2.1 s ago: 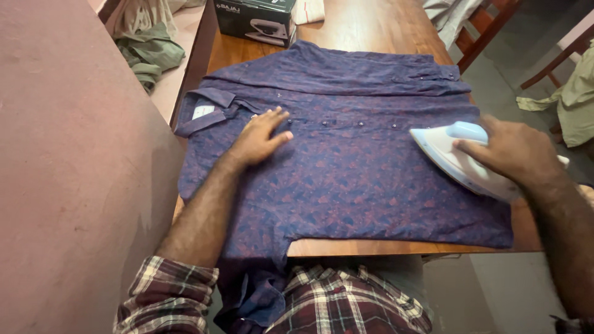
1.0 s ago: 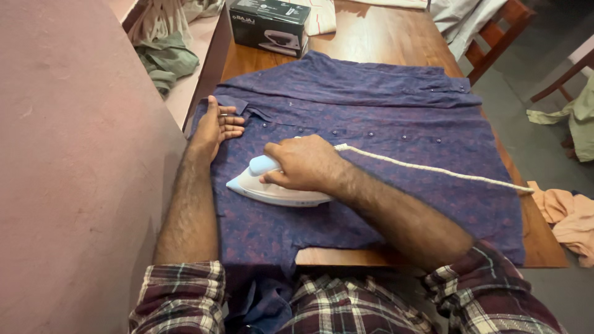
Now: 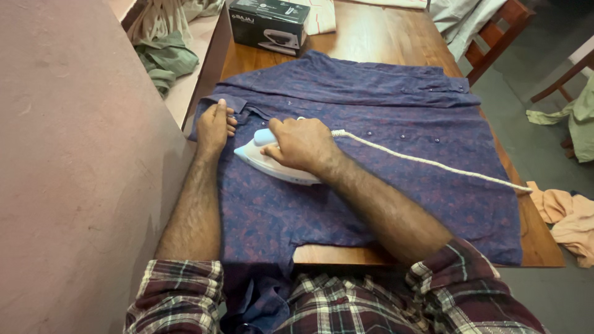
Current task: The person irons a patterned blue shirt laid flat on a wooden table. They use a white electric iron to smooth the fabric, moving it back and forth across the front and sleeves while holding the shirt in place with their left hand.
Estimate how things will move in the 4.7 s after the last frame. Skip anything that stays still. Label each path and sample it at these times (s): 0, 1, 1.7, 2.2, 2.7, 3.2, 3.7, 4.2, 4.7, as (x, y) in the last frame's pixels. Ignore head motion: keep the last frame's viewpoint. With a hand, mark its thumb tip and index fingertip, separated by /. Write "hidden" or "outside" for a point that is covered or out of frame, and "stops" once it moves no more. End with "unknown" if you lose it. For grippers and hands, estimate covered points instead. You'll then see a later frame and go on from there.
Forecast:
white and light blue electric iron: (278, 158) (278, 169) (280, 158) (277, 162) (287, 186) (278, 161) (286, 165) (319, 194) (341, 170)
left hand: (221, 101)/(231, 112) (225, 103)/(233, 113) (225, 105)/(232, 115) (225, 104)/(232, 114) (226, 105)/(233, 115) (225, 104)/(233, 114) (229, 105)/(234, 115) (229, 106)/(233, 115) (246, 111)/(241, 115)
right hand: (263, 151)/(280, 134) (263, 164)/(276, 145) (262, 147)/(280, 132) (261, 156)/(279, 140) (276, 185)/(275, 167) (261, 148)/(281, 137) (269, 153)/(290, 141) (307, 188)/(327, 174) (325, 154)/(347, 147)

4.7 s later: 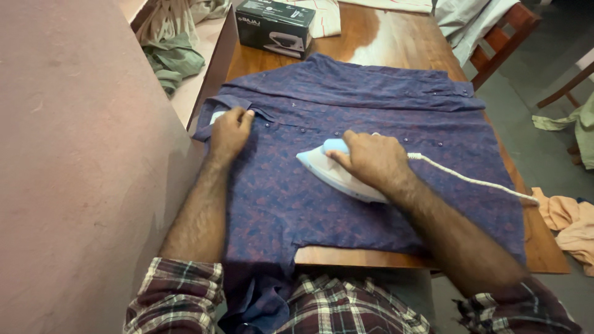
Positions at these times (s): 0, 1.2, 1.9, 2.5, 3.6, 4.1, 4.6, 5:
white and light blue electric iron: (345, 171) (379, 191) (400, 173) (430, 199) (454, 202) (468, 206) (494, 213) (469, 195)
left hand: (252, 111)/(246, 115) (289, 149)/(284, 123) (289, 148)/(284, 124) (289, 147)/(284, 122) (288, 149)/(283, 123) (289, 148)/(283, 122) (289, 147)/(284, 120) (278, 120)/(275, 112)
right hand: (329, 154)/(351, 148) (367, 179)/(387, 168) (389, 155)/(409, 148) (425, 174)/(435, 176) (452, 181)/(461, 183) (470, 186)/(476, 184) (497, 191)/(504, 190) (477, 144)/(479, 165)

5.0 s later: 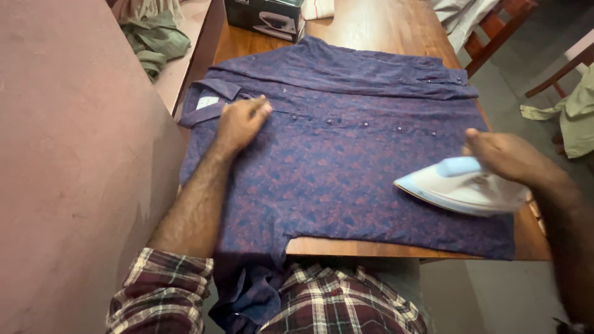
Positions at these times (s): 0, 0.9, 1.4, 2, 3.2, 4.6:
white and light blue electric iron: (460, 186) (268, 179) (260, 150) (269, 142) (292, 152) (339, 203)
left hand: (269, 107)/(265, 99) (202, 85)/(216, 112) (203, 83)/(219, 107) (211, 88)/(227, 112) (239, 111)/(235, 106) (259, 124)/(257, 112)
right hand: (471, 135)/(472, 156) (260, 174)/(258, 153) (245, 139)/(256, 122) (248, 127)/(264, 114) (280, 141)/(293, 126) (342, 202)/(339, 176)

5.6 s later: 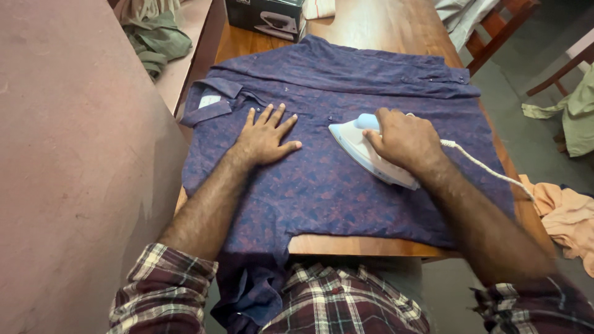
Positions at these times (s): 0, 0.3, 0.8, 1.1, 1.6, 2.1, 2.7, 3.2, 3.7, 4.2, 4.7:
white and light blue electric iron: (374, 150) (382, 171) (416, 208) (432, 185) (456, 172) (480, 178) (448, 158) (293, 175) (274, 158) (284, 143) (294, 176)
right hand: (366, 133)/(383, 122) (377, 162)/(382, 141) (421, 207)/(415, 180) (427, 170)/(442, 160) (452, 152)/(471, 143) (477, 158)/(500, 149) (444, 141)/(459, 130) (286, 166)/(292, 145) (263, 146)/(272, 129) (269, 130)/(283, 115) (288, 170)/(296, 150)

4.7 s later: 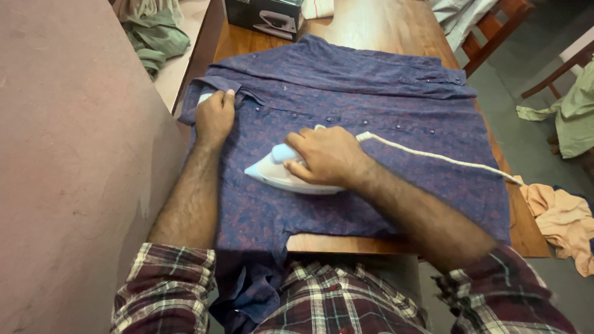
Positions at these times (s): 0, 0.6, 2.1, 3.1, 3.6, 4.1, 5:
white and light blue electric iron: (293, 172) (319, 157) (379, 195) (425, 174) (435, 201) (438, 164) (453, 158)
left hand: (231, 91)/(227, 100) (241, 97)/(233, 103) (285, 135)/(281, 112) stops
right hand: (288, 165)/(296, 146) (311, 146)/(324, 130) (378, 190)/(382, 166) (422, 164)/(431, 148) (430, 184)/(445, 185) (441, 120)/(448, 133) (441, 146)/(464, 133)

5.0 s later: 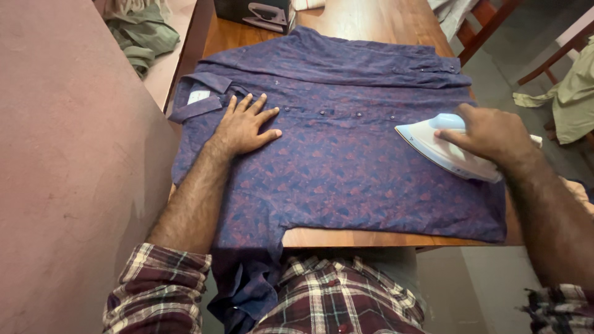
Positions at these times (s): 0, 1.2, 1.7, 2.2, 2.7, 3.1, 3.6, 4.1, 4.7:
white and light blue electric iron: (449, 148) (262, 159) (258, 132) (258, 145) (289, 181) (318, 184) (356, 157) (383, 147) (404, 149)
left hand: (279, 135)/(275, 109) (171, 78)/(197, 91) (183, 75)/(202, 88) (190, 77)/(205, 92) (194, 78)/(206, 94) (195, 78)/(206, 94) (199, 80)/(208, 95) (204, 81)/(210, 94) (205, 82)/(210, 95)
right hand: (438, 137)/(460, 123) (249, 161)/(260, 136) (236, 121)/(258, 103) (243, 139)/(261, 119) (279, 180)/(295, 156) (310, 183)/(328, 161) (341, 140)/(365, 128) (370, 127)/(395, 119) (392, 132)/(416, 122)

